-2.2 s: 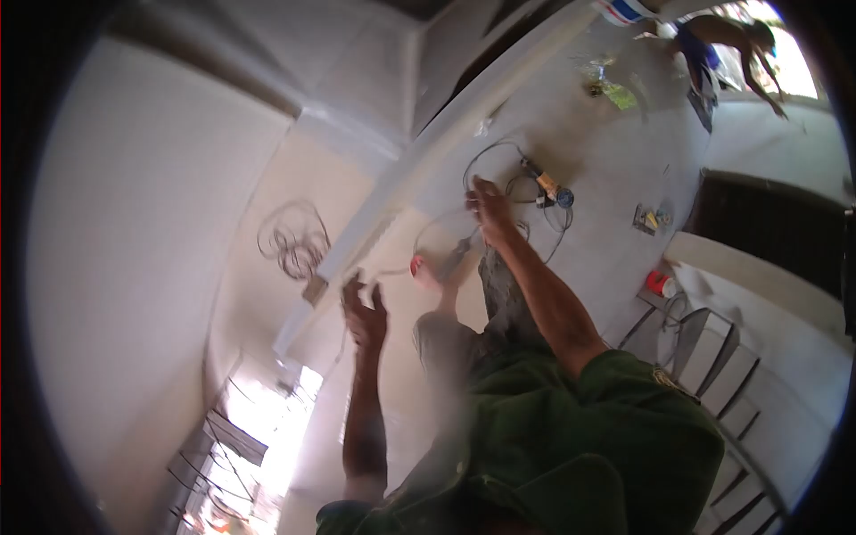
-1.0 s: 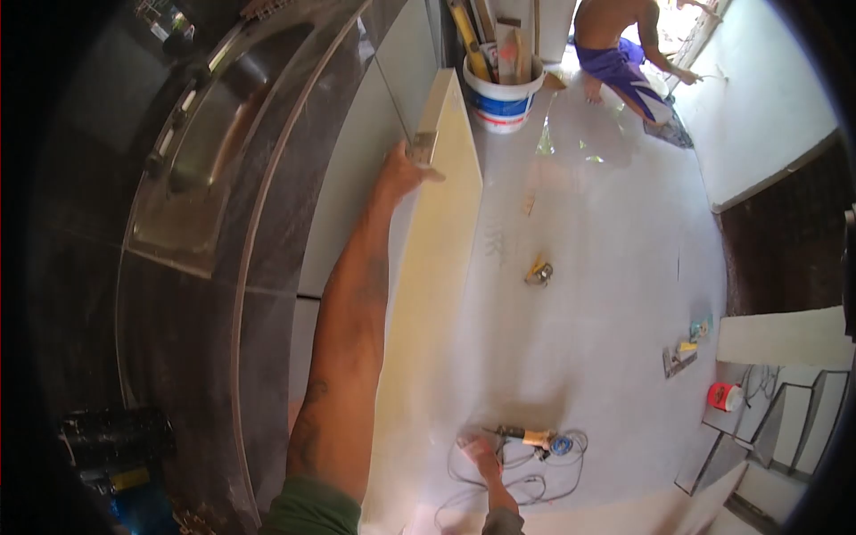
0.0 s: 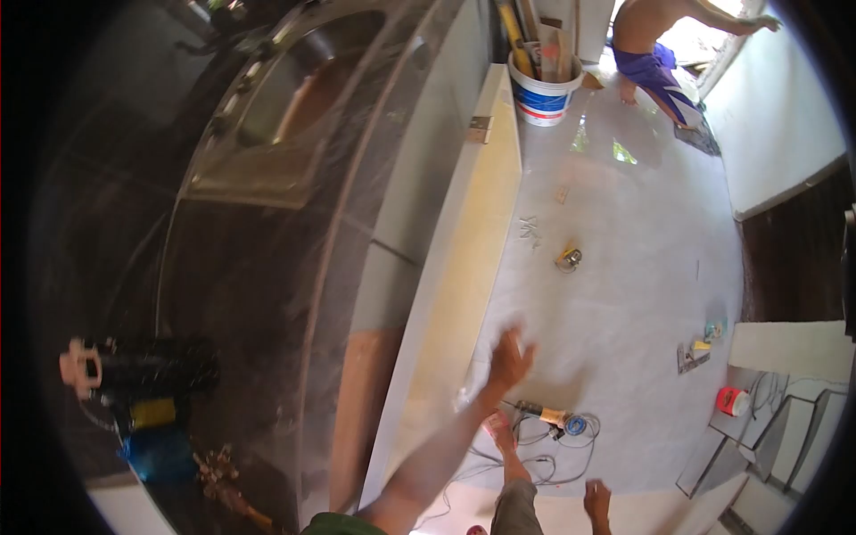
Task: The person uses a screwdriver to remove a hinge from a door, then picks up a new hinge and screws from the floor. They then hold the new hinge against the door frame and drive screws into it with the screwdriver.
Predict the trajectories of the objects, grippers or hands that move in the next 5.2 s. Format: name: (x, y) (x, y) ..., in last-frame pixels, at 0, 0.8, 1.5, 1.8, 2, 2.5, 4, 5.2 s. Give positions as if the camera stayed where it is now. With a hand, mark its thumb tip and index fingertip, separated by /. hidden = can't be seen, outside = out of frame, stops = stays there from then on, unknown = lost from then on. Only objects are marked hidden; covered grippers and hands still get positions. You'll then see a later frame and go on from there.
left hand: (533, 346)/(518, 326) outside outside outside outside outside outside outside
right hand: (588, 485)/(588, 486) outside outside outside outside outside outside unknown

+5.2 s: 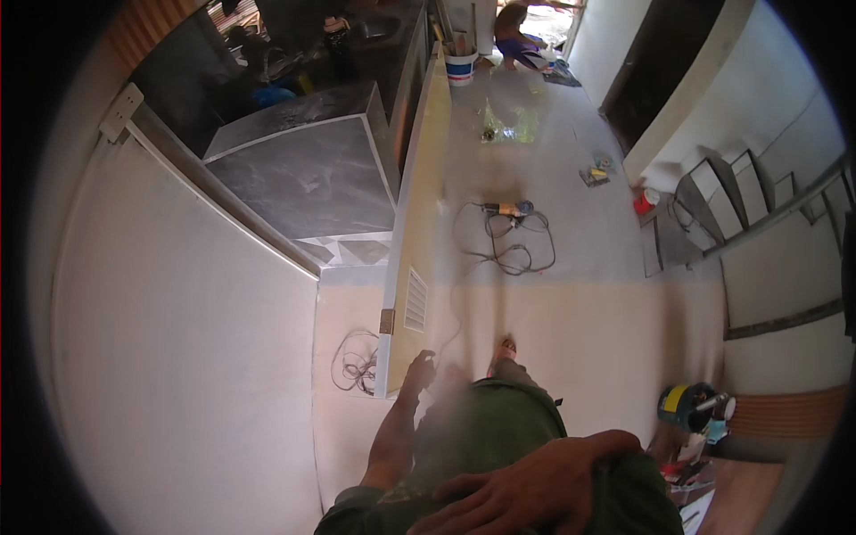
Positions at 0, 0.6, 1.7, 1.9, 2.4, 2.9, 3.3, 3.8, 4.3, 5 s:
left hand: (433, 363)/(436, 356) (425, 405)/(426, 397) (436, 407)/(439, 406) (441, 403)/(442, 400) (435, 406)/(434, 402) (434, 409)/(431, 404) (442, 406)/(440, 403) (438, 405)/(437, 404) (434, 393)/(434, 385) (478, 245)/(471, 243)
right hand: outside (534, 384)/(523, 388) (532, 391)/(528, 389) (532, 394)/(526, 391) (530, 391)/(523, 393) (527, 390)/(520, 387) (532, 391)/(527, 390) (529, 386)/(525, 386) (531, 364)/(525, 359) (564, 252)/(561, 260)

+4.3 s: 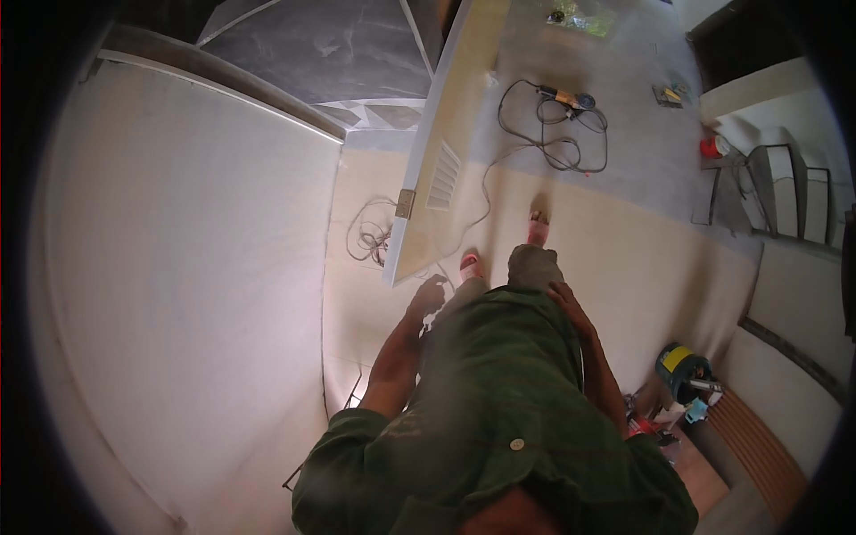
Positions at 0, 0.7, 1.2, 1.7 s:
left hand: (443, 292)/(446, 282) (525, 137)/(517, 132) (536, 53)/(533, 53) (520, 50)/(517, 52)
right hand: (554, 292)/(549, 281) (624, 174)/(616, 180) (615, 42)/(611, 50) outside

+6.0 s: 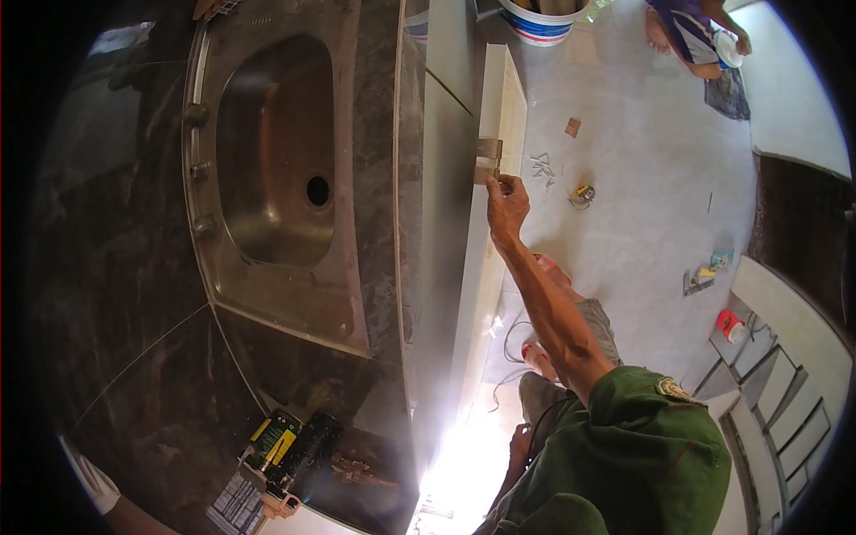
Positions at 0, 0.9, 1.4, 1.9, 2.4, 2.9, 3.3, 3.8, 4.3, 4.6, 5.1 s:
right hand: (490, 177)/(499, 177) (480, 186)/(499, 177) (480, 186)/(498, 177) (481, 187)/(499, 176) (480, 185)/(498, 173) (488, 183)/(497, 177) (491, 181)/(500, 174) (491, 177)/(502, 167) (492, 329)/(498, 312) (513, 440)/(513, 433) (451, 494)/(440, 491)

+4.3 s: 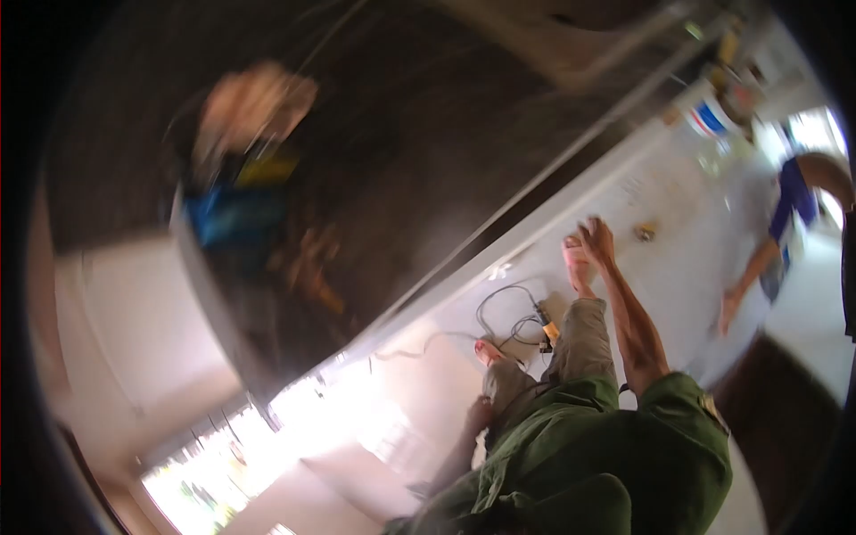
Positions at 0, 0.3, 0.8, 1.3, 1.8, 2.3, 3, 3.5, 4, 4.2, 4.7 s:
black-handled screwdriver: hidden hidden (362, 444) (335, 411) (336, 407) (333, 414) (336, 413) (335, 408) stops
left hand: (491, 404)/(492, 397) (417, 411)/(416, 405) (329, 424)/(328, 423) (306, 389)/(310, 391) stops
right hand: (579, 224)/(588, 218) (465, 376)/(470, 368) (336, 399)/(328, 387) (317, 391)/(308, 377) stops

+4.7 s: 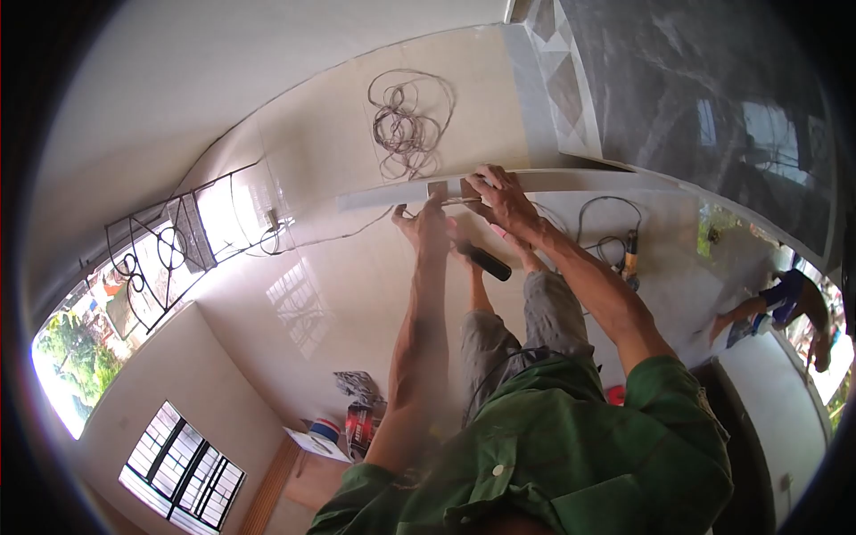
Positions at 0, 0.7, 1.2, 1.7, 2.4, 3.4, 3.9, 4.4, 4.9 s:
loose metal hinge: (469, 189) (468, 192) (467, 191) (462, 191) (456, 192) (446, 196) (446, 202) (456, 202) (454, 196)
left hand: (436, 194)/(407, 203) (438, 194)/(405, 202) (436, 195)/(404, 202) (437, 194)/(404, 202) (438, 195)/(405, 203) (429, 182)/(439, 154) (440, 192)/(435, 181) stops
right hand: (477, 207)/(470, 180) (470, 210)/(468, 181) (474, 209)/(468, 182) (467, 209)/(463, 181) (462, 206)/(454, 183) (461, 211)/(449, 190) (459, 213)/(446, 192) (454, 224)/(475, 186) (431, 201)/(481, 208)

